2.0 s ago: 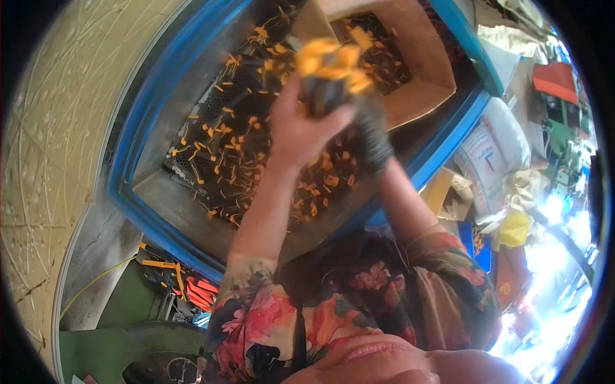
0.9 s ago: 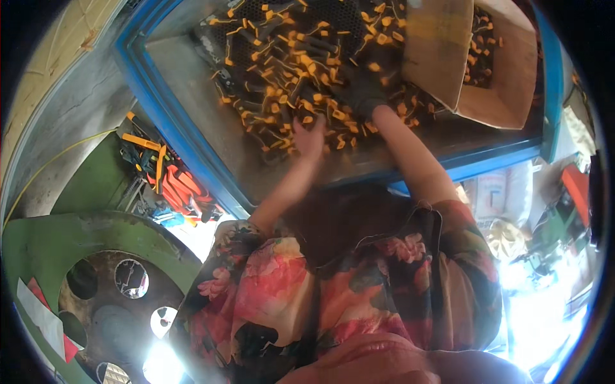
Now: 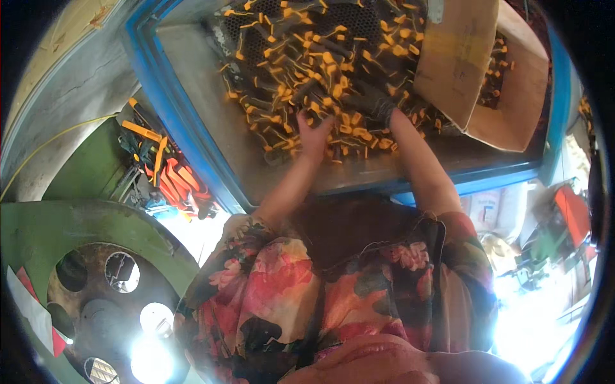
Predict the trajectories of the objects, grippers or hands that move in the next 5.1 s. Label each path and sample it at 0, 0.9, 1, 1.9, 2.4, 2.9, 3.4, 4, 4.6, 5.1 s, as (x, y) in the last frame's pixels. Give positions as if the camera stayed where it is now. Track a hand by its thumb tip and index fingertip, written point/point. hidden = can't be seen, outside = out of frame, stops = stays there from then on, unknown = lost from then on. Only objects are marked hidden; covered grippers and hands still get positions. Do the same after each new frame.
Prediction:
open cardboard box: (483, 72) (483, 72) (483, 72) (499, 74) (472, 70) stops
handful of black and orange handle grips: (325, 94) (339, 84) (349, 77) hidden hidden hidden hidden hidden hidden hidden
handful of black and orange handle grips: hidden hidden hidden hidden hidden hidden (304, 62) (309, 82) (319, 87) (315, 98)
left hand: (333, 116)/(308, 107) (343, 109)/(323, 90) (348, 108)/(327, 85) (436, 122)/(427, 85) (278, 104)/(252, 110) (286, 93)/(267, 78) (303, 73)/(273, 61) (322, 105)/(315, 85) (324, 110)/(321, 98) (319, 116)/(317, 102)
right hand: (344, 100)/(351, 83) (350, 98)/(346, 80) (359, 96)/(355, 74) (515, 145)/(518, 126) (340, 40)/(356, 14) (320, 56)/(334, 32) (321, 53)/(331, 39) (311, 97)/(324, 91) (328, 98)/(341, 89) (319, 106)/(326, 92)

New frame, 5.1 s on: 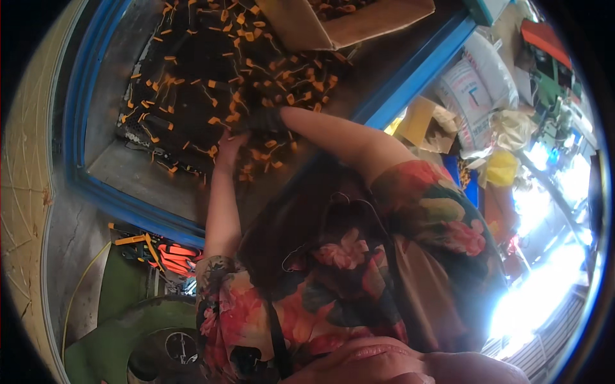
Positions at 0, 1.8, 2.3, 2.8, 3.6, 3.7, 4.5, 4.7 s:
open cardboard box: (341, 14) outside (417, 29) (475, 163) (460, 201) (461, 207) (456, 249) (449, 259)
chest freezer lid: (27, 182) hidden hidden hidden (524, 127) (524, 127) (524, 127) hidden
right hand: (239, 127)/(239, 110) (364, 11)/(355, 12) (470, 148)/(474, 129) (474, 229)/(473, 213) (437, 239)/(433, 227) (437, 246)/(432, 234) (420, 268)/(416, 257) (409, 272)/(404, 264)

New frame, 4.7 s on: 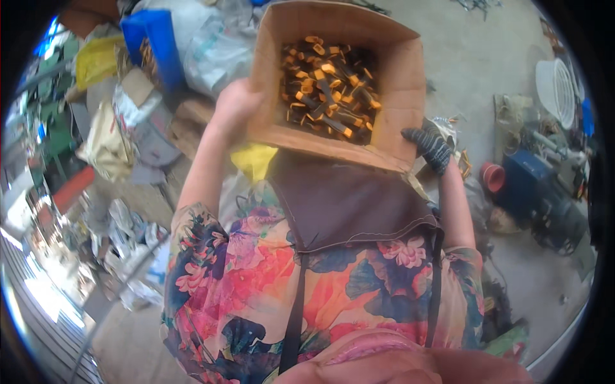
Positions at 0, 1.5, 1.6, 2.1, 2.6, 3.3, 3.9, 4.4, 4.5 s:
left hand: (264, 97)/(257, 97) outside outside unknown
right hand: (402, 133)/(400, 126) (490, 55)/(487, 56) (487, 33)/(485, 36) unknown

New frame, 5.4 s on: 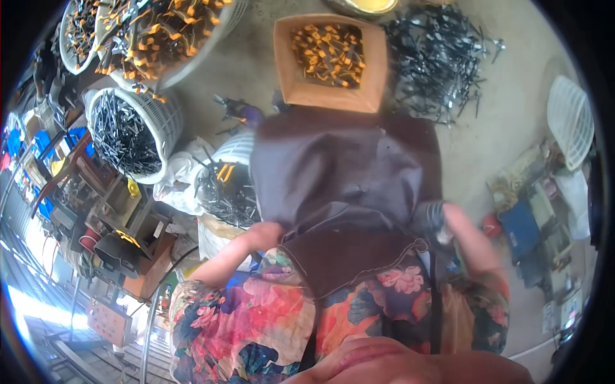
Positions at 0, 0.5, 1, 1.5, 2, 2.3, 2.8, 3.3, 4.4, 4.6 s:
left hand: (284, 245)/(281, 239) (326, 94)/(319, 84) (333, 131)/(332, 128) (332, 132)/(332, 132) (331, 128)/(333, 127) stops
right hand: (413, 218)/(413, 219) (342, 70)/(345, 60) (312, 54)/(316, 32) (340, 82)/(337, 71) (315, 75)/(306, 65) (339, 89)/(333, 83) (311, 69)/(309, 54) (311, 58)/(303, 49) (308, 87)/(303, 78) (326, 50)/(327, 38)

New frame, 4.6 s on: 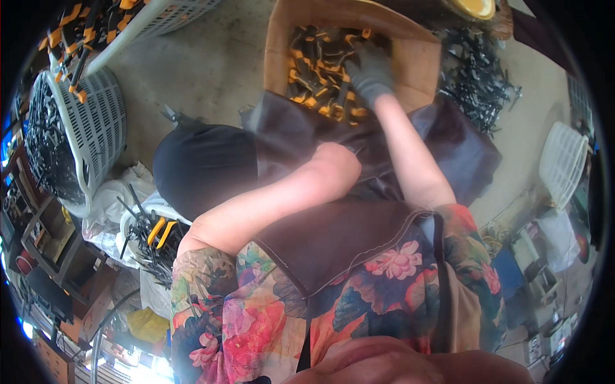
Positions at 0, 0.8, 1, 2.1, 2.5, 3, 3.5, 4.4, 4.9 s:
pair of black and orange handle grips: hidden hidden hidden hidden hidden (367, 36) (417, 57) (426, 57) (405, 154)
left hand: (339, 178)/(338, 177) (337, 177)/(337, 174) (336, 176)/(336, 174) (343, 171)/(342, 170) (345, 172)/(344, 170) (344, 163)/(344, 156) (363, 104)/(359, 91) (427, 72)/(428, 48) (400, 128)/(447, 121)
right hand: (345, 62)/(349, 46) (319, 111)/(316, 100) (344, 66)/(348, 56) (323, 90)/(324, 74) (352, 42)/(355, 35) (357, 47)/(365, 35) (431, 29)/(410, 29) (432, 85)/(417, 56) (427, 163)/(422, 139)

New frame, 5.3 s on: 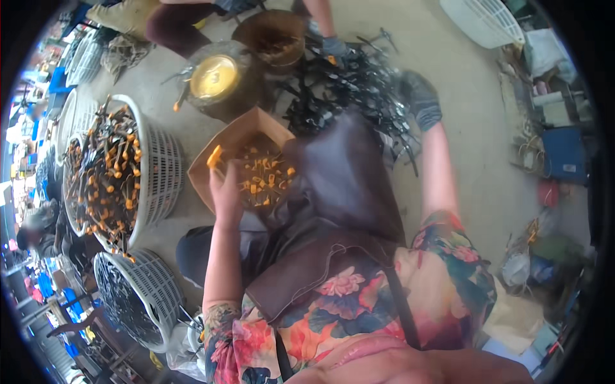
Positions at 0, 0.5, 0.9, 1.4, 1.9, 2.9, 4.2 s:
pair of black and orange handle grips: (217, 161) (216, 142) (227, 115) (192, 126) (191, 129) (211, 114) (193, 120)
bare metal pliers: hidden hidden (340, 86) (225, 124) (234, 100) (249, 61) (224, 76)
left hand: (231, 164)/(227, 155) (223, 144)/(226, 139) (238, 118)/(240, 114) (206, 116)/(207, 111) (189, 120)/(192, 114) (208, 109)/(209, 103) (180, 113)/(190, 105)
right hand: (400, 74)/(391, 74) (376, 91)/(379, 94) (366, 74)/(363, 68) (225, 103)/(223, 95) (231, 102)/(224, 98) (246, 67)/(242, 55) (232, 79)/(229, 65)

